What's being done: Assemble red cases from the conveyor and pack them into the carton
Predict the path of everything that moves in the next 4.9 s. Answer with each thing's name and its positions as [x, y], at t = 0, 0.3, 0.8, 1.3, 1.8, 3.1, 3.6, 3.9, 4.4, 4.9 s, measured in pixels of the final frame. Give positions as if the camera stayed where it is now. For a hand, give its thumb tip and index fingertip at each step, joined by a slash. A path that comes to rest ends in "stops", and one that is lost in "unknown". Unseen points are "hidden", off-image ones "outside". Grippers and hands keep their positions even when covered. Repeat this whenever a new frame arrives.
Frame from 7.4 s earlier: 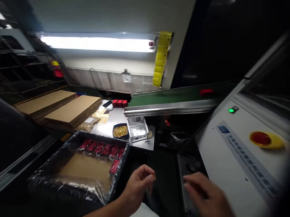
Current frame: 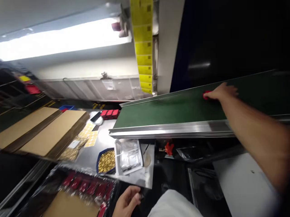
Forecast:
red case with black trim: [208, 95] [128, 178] outside [94, 215] [111, 200] [107, 191] [86, 210] outside outside [92, 216]
flat beige scraper: hidden hidden [147, 163] [152, 161] [114, 187] hidden [146, 151] [144, 153] [140, 158] [140, 158]
left hand: [135, 194]/[138, 196] [113, 185]/[127, 178] [74, 210]/[98, 199] [68, 215]/[96, 195] [87, 195]/[105, 177] [81, 196]/[106, 181] [55, 213]/[90, 190] outside/[85, 196] outside/[82, 197] outside/[87, 195]
right hand: [197, 94]/[222, 87] [139, 188]/[122, 151] [147, 160]/[154, 159] [152, 159]/[154, 161] [108, 202]/[104, 196] unknown

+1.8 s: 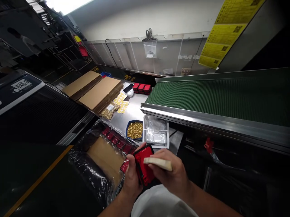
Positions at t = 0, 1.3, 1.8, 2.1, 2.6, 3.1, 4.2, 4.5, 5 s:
red case with black trim: [145, 165] [137, 158] [120, 165] [119, 170] [120, 170] [127, 175] [127, 168] [123, 177] [125, 174]
flat beige scraper: [159, 163] hidden [178, 135] [176, 137] [171, 140] stops
left hand: [129, 154]/[140, 144] [124, 152]/[141, 148] [106, 155]/[130, 150] [102, 158]/[127, 154] [113, 191]/[124, 153] [138, 207]/[132, 156] [113, 165]/[124, 146] [115, 155]/[118, 158] [111, 156]/[128, 150]

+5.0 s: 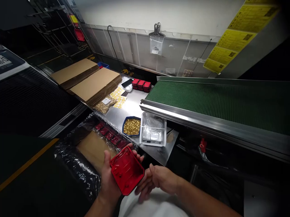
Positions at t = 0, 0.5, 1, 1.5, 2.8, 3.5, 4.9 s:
red case with black trim: [127, 171] [131, 170] [128, 170] [126, 171] [135, 185] [138, 187] [139, 172]
small metal clippers: [161, 151] [161, 154] [152, 147] [122, 167] [129, 168] [137, 164] [143, 160]
left hand: [111, 152]/[130, 146] [111, 153]/[129, 148] [107, 153]/[125, 147] [105, 155]/[125, 145] [118, 153]/[137, 152] [123, 154]/[140, 156] [124, 154]/[139, 159]
right hand: [148, 165]/[139, 184] [161, 155]/[161, 153] [153, 151]/[154, 149] [127, 170]/[125, 173] [136, 173]/[129, 168] [142, 170]/[136, 168] [150, 160]/[145, 158]

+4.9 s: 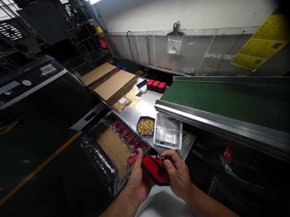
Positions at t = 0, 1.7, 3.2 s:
red case with black trim: [155, 169] [168, 164] [149, 171]
small metal clippers: [161, 158] [181, 146] [175, 154]
left hand: [141, 150]/[155, 157] [160, 181]/[159, 162] [138, 154]/[159, 157]
right hand: [167, 159]/[162, 156] [186, 143]/[179, 152] [174, 155]/[175, 154]

